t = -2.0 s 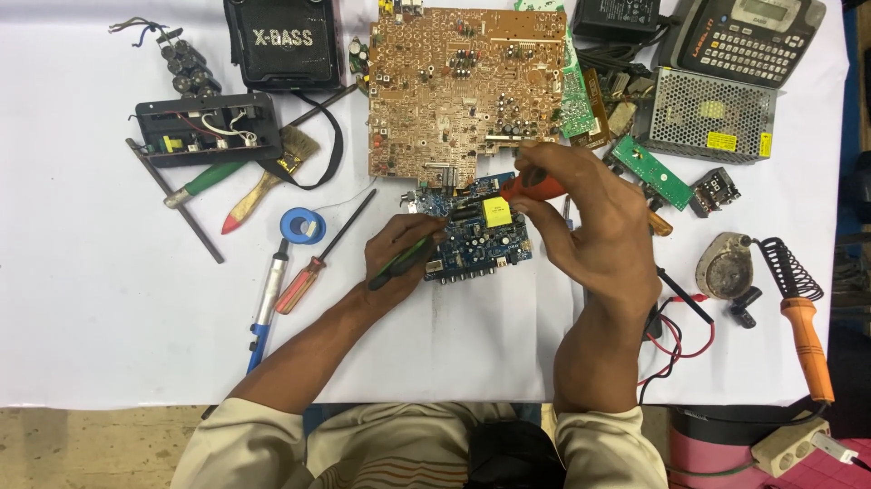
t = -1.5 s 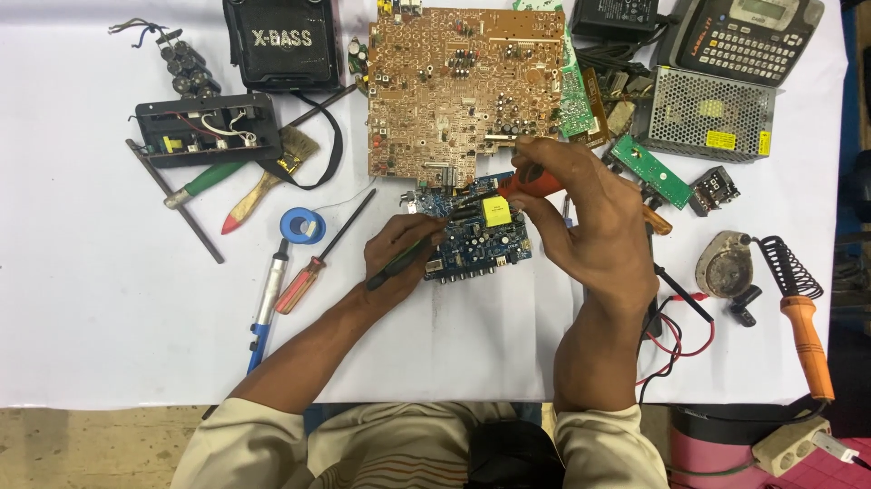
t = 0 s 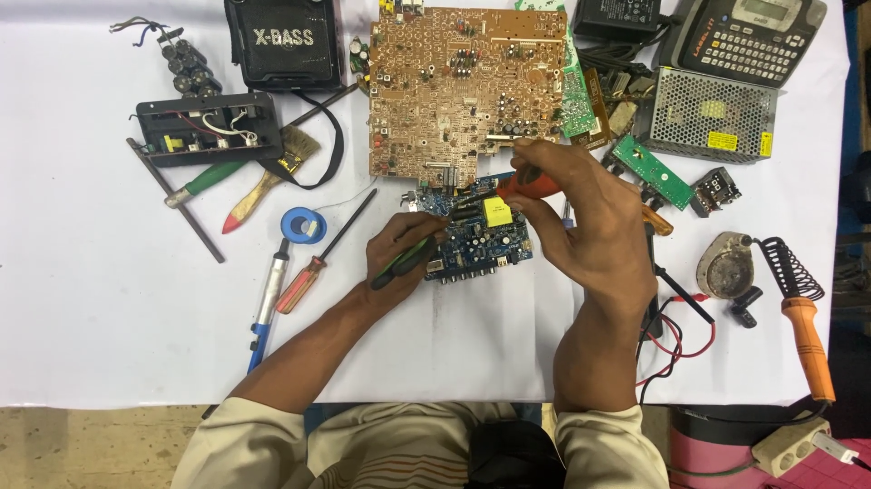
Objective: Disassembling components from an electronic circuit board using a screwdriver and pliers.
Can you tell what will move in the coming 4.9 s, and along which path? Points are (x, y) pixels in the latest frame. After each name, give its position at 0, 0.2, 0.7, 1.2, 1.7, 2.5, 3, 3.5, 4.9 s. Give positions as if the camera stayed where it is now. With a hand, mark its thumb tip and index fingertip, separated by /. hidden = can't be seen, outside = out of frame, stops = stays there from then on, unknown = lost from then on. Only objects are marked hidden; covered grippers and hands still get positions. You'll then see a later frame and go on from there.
left hand: (447, 231)/(449, 219) (439, 231)/(447, 211) (450, 231)/(449, 219) (448, 232)/(452, 217) (445, 231)/(447, 217) (441, 226)/(446, 211) (445, 231)/(450, 218) (445, 227)/(449, 215) (446, 248)/(446, 232)
right hand: (509, 192)/(517, 151) (505, 198)/(513, 153) (504, 197)/(514, 154) (514, 196)/(530, 152) (497, 197)/(495, 156) (508, 191)/(515, 147) (506, 194)/(513, 152) (511, 197)/(520, 156) (508, 198)/(513, 158)

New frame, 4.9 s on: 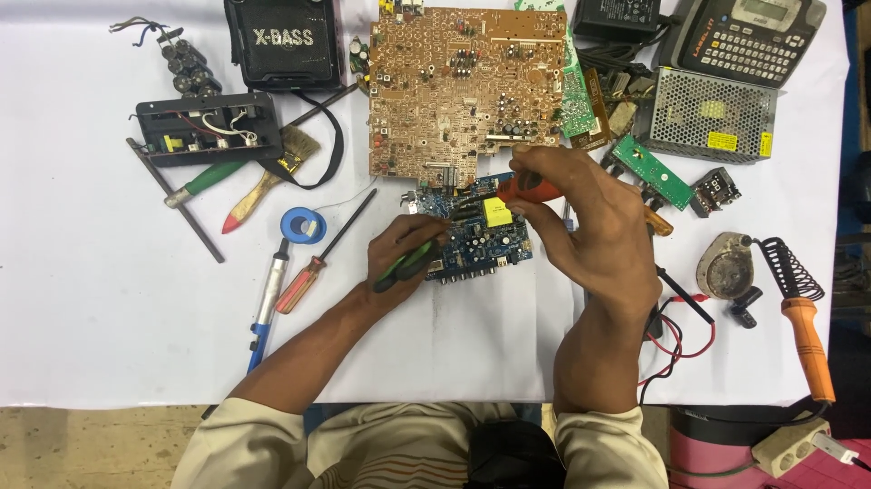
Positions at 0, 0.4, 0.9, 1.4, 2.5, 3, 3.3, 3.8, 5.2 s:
left hand: (447, 248)/(447, 232) (453, 232)/(449, 221) (450, 228)/(448, 220) (435, 230)/(439, 223) (431, 230)/(434, 225) (440, 226)/(440, 212) (446, 232)/(449, 217) (441, 241)/(446, 227) (444, 239)/(447, 226)
right hand: (509, 198)/(515, 158) (504, 199)/(511, 155) (499, 199)/(509, 155) (493, 203)/(504, 156) (489, 202)/(498, 153) (500, 197)/(511, 152) (498, 199)/(504, 149) (515, 195)/(531, 151) (515, 196)/(536, 149)

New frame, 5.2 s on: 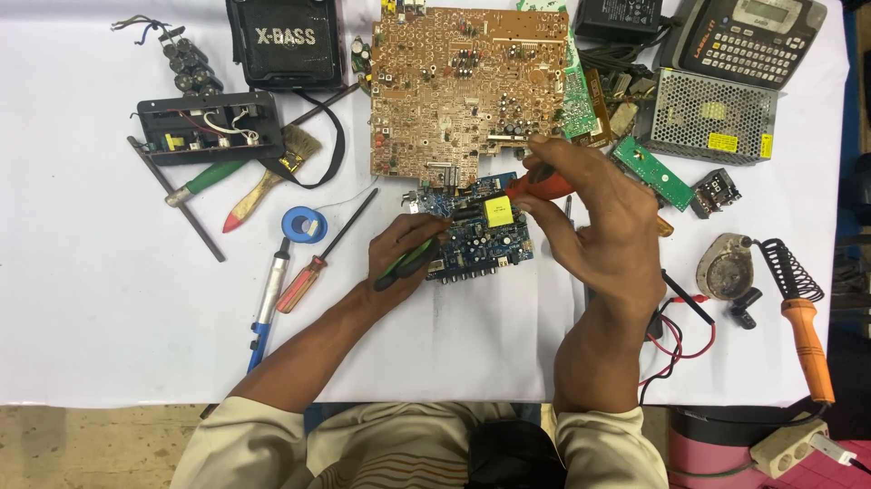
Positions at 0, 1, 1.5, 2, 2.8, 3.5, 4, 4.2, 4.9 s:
red-handled screwdriver: (527, 186) (516, 189) (510, 194) (503, 194) (504, 195) (499, 200) (494, 202) (488, 207) (489, 208)
green and black pliers: (410, 261) (401, 266) (403, 263) (391, 258) (394, 259) (383, 253) (373, 242) (384, 250) (381, 246)
left hand: (445, 238)/(448, 225) (440, 235)/(441, 226) (435, 231)/(435, 225) (425, 231)/(424, 222) (424, 231)/(427, 227) (417, 227)/(412, 220) (407, 228)/(403, 225) (416, 235)/(412, 225) (412, 233)/(410, 227)
right hand: (516, 194)/(538, 148) (505, 193)/(521, 152) (500, 204)/(520, 157) (491, 202)/(502, 159) (495, 201)/(509, 160) (483, 208)/(502, 159) (477, 209)/(496, 158) (475, 216)/(488, 170) (476, 216)/(487, 166)

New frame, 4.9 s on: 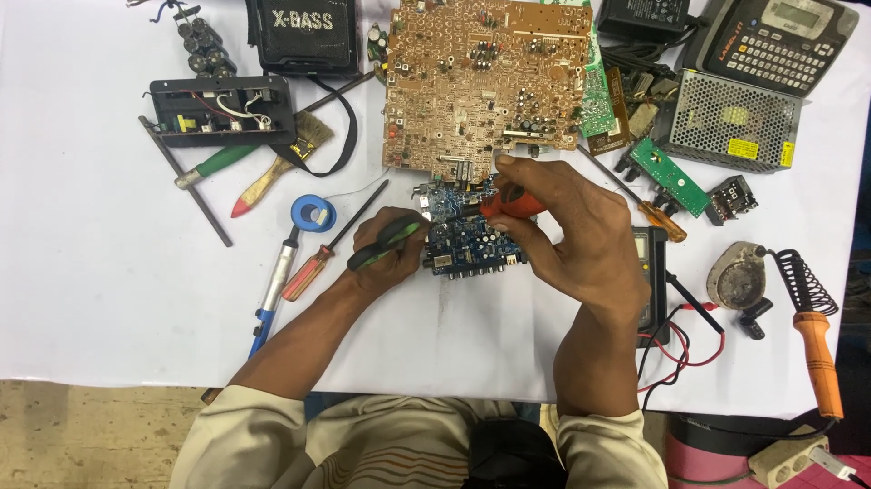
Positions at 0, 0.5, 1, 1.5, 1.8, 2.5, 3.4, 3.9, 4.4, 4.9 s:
red-handled screwdriver: (505, 205) (509, 204) (509, 203) (510, 211) (511, 209) (521, 203) (524, 205) (515, 202) (518, 197) (525, 188)
green and black pliers: (389, 239) (393, 242) (390, 244) (390, 243) (390, 243) (396, 247) (397, 248) (395, 249) (392, 247) (405, 253)
left hand: (421, 227)/(420, 221) (427, 230)/(423, 224) (428, 230)/(426, 227) (425, 232)/(420, 232) (426, 230)/(422, 228) (431, 236)/(431, 230) (434, 237)/(433, 230) (431, 234)/(429, 224) (428, 228)/(427, 221) (439, 228)/(441, 215)
right hand: (490, 213)/(506, 163) (493, 213)/(511, 159) (493, 216)/(513, 165) (496, 225)/(510, 173) (495, 223)/(514, 172) (507, 214)/(527, 162) (507, 215)/(529, 160) (503, 212)/(525, 158) (508, 203)/(531, 153) (516, 196)/(539, 146)

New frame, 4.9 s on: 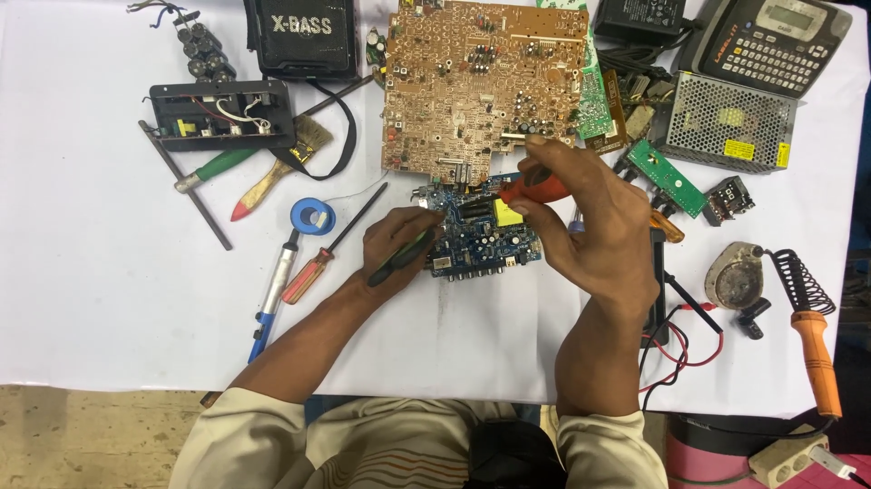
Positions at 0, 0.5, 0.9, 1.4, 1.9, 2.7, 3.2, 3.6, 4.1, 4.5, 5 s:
red-handled screwdriver: (524, 189) (547, 181) (552, 182) (600, 208) (589, 213) (594, 208) (568, 210) (578, 203) (556, 210) (558, 210) (569, 209)
green and black pliers: (404, 254) (397, 259) (404, 256) (421, 274) (422, 273) (420, 278) (423, 283) stops
left hand: (439, 229)/(440, 216) (444, 228)/(441, 218) (449, 233)/(449, 220) (465, 255)/(469, 240) (470, 253)/(470, 240) (471, 258)/(473, 246) (470, 260)/(475, 249) (470, 255)/(475, 247) (473, 259)/(477, 249) (473, 252)/(475, 245) (474, 263)/(476, 252)
right hand: (515, 197)/(537, 148) (534, 184)/(558, 136) (541, 184)/(563, 138) (584, 209)/(620, 167) (579, 218)/(592, 179) (569, 213)/(591, 173) (549, 214)/(560, 169) (560, 204)/(572, 157) (541, 212)/(548, 169) (543, 211)/(551, 171) (551, 209)/(564, 169)

